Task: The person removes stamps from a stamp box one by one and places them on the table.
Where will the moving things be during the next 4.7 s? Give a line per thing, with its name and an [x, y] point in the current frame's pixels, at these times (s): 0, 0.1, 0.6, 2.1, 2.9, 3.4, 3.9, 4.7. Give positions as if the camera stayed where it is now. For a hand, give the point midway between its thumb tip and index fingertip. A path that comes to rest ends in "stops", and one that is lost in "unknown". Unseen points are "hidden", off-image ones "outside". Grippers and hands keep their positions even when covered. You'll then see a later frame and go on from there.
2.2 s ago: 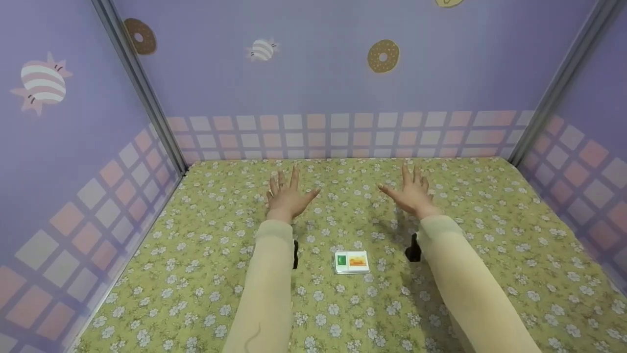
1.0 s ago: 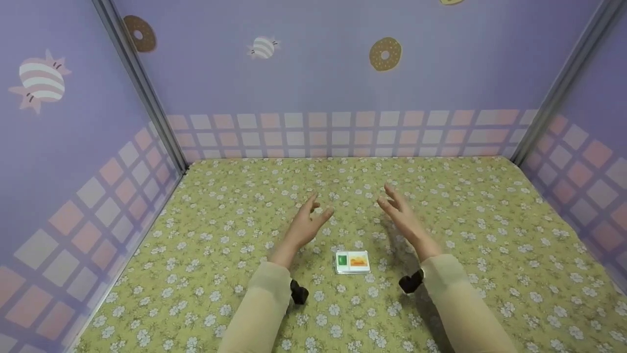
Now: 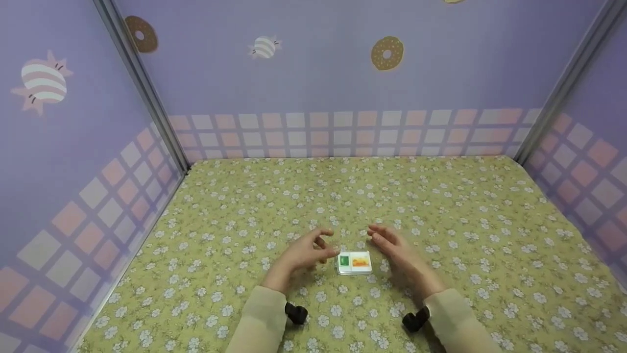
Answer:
clear plastic box lid: [354, 261] [354, 261] [354, 261] [354, 261] [354, 260] [354, 259] [358, 259] [379, 259]
left hand: [333, 237] [333, 244] [336, 255] stops
right hand: [368, 227] [365, 231] [360, 247] [357, 259] [357, 259] [359, 259] [364, 256] [385, 254]

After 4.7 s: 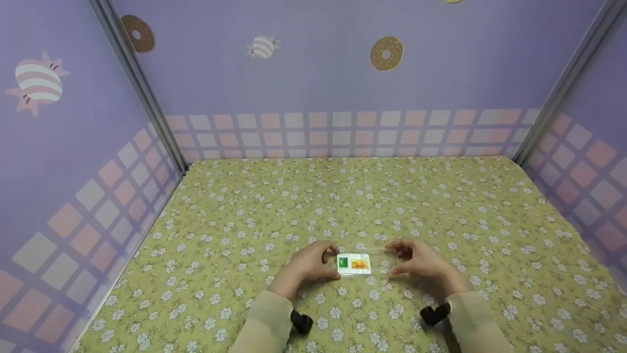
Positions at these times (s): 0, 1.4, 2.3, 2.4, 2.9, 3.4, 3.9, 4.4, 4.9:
clear plastic box lid: [378, 261] [391, 264] [391, 265] [391, 265] [391, 265] [391, 265] [391, 265] [391, 265] hidden
right hand: [385, 256] [398, 259] [397, 259] [397, 258] [398, 254] [396, 247] [385, 239] [366, 239] [356, 245]

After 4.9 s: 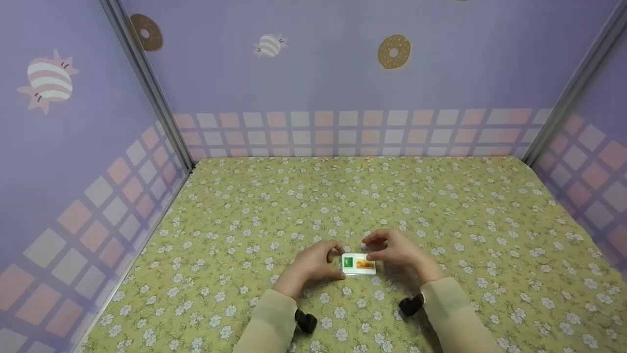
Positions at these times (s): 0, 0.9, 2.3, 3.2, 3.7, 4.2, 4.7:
orange and yellow stamp: [364, 264] [364, 262] [364, 258] [365, 257] [366, 253] [370, 249] [374, 245]
right hand: [361, 245] [360, 255] [361, 252] [361, 248] [364, 242] [367, 239] [372, 235]

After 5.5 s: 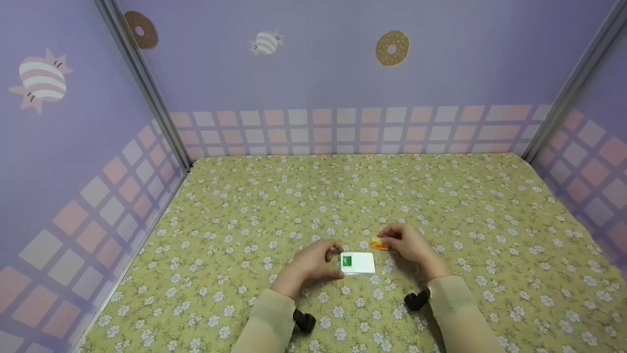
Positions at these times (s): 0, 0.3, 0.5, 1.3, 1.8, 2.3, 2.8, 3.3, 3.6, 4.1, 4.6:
right hand: [377, 234] [378, 235] [377, 236] [377, 237] [377, 237] [376, 236] [378, 232] [372, 230] [367, 231] [355, 237] [346, 244]

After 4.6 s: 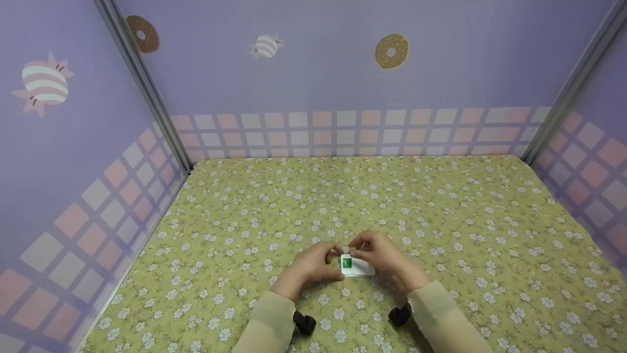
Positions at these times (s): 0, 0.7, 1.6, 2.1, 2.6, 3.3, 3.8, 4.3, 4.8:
green stamp: [347, 263] [348, 262] [348, 261] [348, 260] [349, 260] [349, 259] [350, 259] [352, 259] [357, 249]

